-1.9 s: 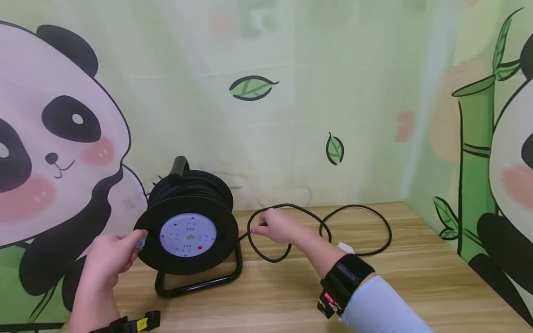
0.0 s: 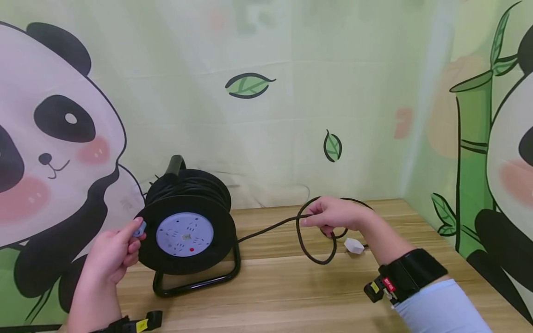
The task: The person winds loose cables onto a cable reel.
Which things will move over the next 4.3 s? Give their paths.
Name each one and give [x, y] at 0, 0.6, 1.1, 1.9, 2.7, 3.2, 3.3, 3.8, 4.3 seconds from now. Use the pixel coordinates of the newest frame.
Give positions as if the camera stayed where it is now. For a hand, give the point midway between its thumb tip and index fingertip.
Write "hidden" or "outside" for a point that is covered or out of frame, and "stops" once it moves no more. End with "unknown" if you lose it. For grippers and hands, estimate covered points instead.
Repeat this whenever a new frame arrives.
black cable with white plug: [316, 222] [333, 211] [338, 210] [360, 217] [365, 207] [363, 207] [361, 207] [351, 212] [342, 214]
left hand: [151, 220] [152, 221] [151, 224] [151, 226] [152, 226] [154, 223] [156, 220] [165, 217] [182, 211]
right hand: [304, 221] [333, 203] [346, 205] [356, 197] [353, 189] [349, 191] [346, 192] [333, 195] [323, 196]

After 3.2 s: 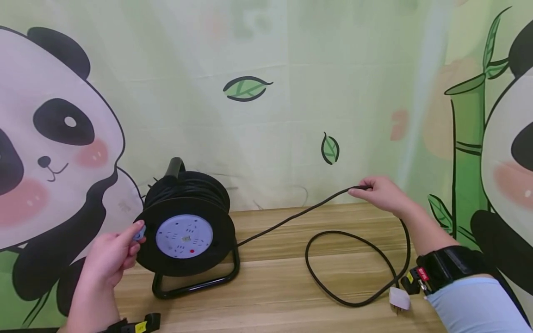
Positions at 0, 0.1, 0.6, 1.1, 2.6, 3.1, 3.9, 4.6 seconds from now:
black cable with white plug: [360, 208] [358, 208] [348, 213] [339, 216] [277, 251] [274, 251] [301, 247] [343, 192]
left hand: [153, 224] [154, 222] [163, 218] [180, 213] [237, 234] [236, 236] [234, 240] [235, 241]
right hand: [346, 193] [343, 194] [330, 197] [320, 197] [254, 222] [252, 226] [285, 213] [334, 191]

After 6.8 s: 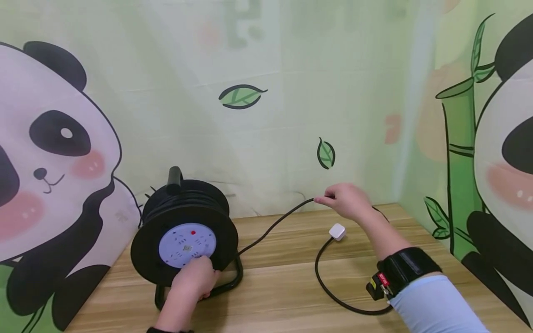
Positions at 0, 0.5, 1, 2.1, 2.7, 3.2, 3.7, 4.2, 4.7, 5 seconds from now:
black cable with white plug: [326, 198] [310, 206] [304, 214] [297, 230] [294, 234] [278, 227] [321, 197] [348, 191] [347, 191] [341, 193]
left hand: [217, 270] [200, 276] [179, 279] [152, 265] [152, 260] [151, 259] [151, 259] [150, 259] [151, 256] [151, 252]
right hand: [316, 201] [299, 207] [283, 216] [249, 229] [243, 235] [266, 226] [314, 200] [335, 193] [334, 194] [330, 195]

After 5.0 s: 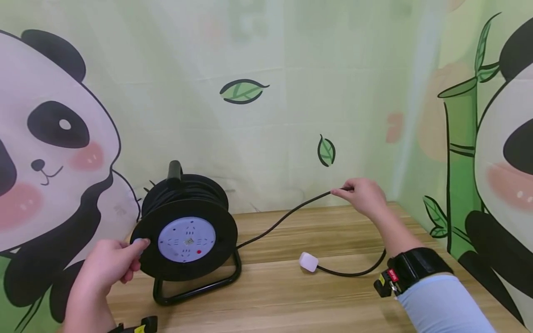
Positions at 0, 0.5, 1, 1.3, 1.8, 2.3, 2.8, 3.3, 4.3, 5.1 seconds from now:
black cable with white plug: [341, 191] [331, 195] [317, 200] [305, 203] [295, 208] [281, 216] [268, 227] [263, 234] [292, 207] [301, 205]
left hand: [151, 247] [156, 236] [165, 218] [171, 214] [187, 211] [210, 212] [226, 221] [231, 232] [232, 234] [232, 236]
right hand: [330, 193] [317, 197] [303, 204] [294, 206] [283, 210] [266, 215] [252, 226] [243, 233] [282, 209] [324, 193]

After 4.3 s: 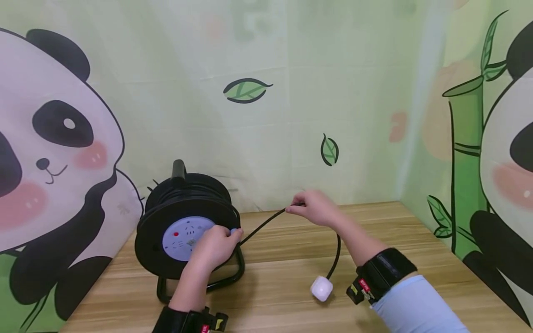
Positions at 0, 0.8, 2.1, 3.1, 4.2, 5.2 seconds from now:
black cable with white plug: [296, 206] [304, 205] [281, 214] [265, 223] [267, 224] [269, 233]
left hand: [236, 233] [236, 235] [228, 251] [191, 269] [168, 267] [154, 254]
right hand: [285, 209] [327, 193] [303, 199] [279, 214] [284, 212] [271, 227]

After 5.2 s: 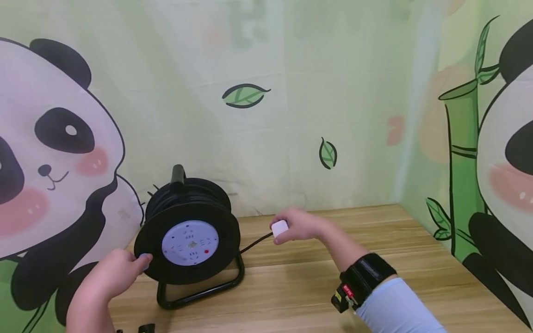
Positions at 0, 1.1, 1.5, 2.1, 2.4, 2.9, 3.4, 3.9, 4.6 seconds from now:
black cable with white plug: [268, 236] [249, 243] [241, 251] [237, 261] [231, 268] [226, 271] [226, 271] [227, 272] hidden
left hand: [154, 258] [160, 232] [169, 224] [174, 219] [173, 221] [177, 219] [188, 217] [202, 217] [230, 221]
right hand: [270, 230] [247, 241] [240, 249] [241, 254] [240, 245] [264, 215] [295, 216] [311, 227] [320, 236]

